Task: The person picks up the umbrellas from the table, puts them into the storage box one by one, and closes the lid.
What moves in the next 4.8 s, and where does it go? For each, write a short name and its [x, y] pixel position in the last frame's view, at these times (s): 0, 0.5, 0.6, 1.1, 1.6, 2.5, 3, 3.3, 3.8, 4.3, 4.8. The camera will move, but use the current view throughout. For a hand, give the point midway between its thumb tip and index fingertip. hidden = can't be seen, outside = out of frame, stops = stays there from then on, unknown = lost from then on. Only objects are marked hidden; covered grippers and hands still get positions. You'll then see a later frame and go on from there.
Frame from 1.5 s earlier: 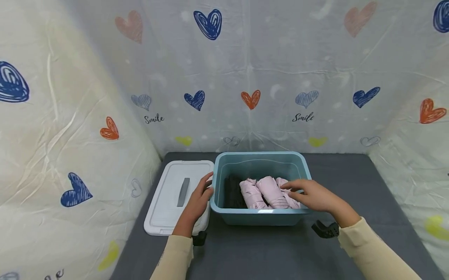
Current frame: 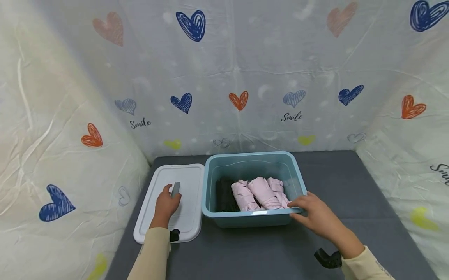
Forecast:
white box lid with gray handle: [173, 199] [173, 198] [173, 198] [173, 199] [170, 199] [160, 190] [159, 185] [160, 184] [165, 182] [174, 182] [184, 185]
left hand: [163, 187] [163, 190] [164, 190] [164, 195] [160, 196] [149, 182] [147, 175] [149, 173] [155, 170] [163, 172] [171, 175]

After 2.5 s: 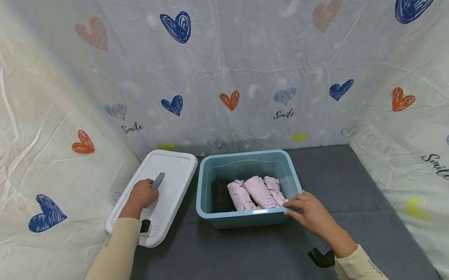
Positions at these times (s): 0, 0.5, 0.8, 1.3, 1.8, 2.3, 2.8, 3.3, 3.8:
white box lid with gray handle: [154, 194] [152, 189] [153, 187] [158, 185] [166, 186] [176, 188] [187, 186] [200, 185] [208, 183]
left hand: [143, 186] [141, 179] [142, 177] [148, 174] [156, 176] [164, 178] [175, 176] [188, 175] [196, 174]

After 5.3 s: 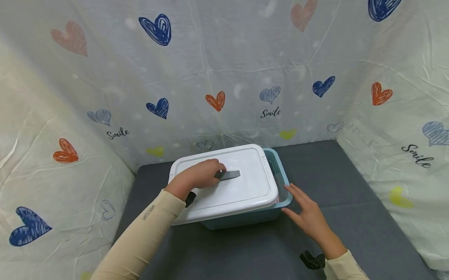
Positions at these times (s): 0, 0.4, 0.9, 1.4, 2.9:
white box lid with gray handle: [224, 182] [230, 181] [235, 181] stops
left hand: [210, 174] [216, 174] [221, 174] [225, 174] [221, 177]

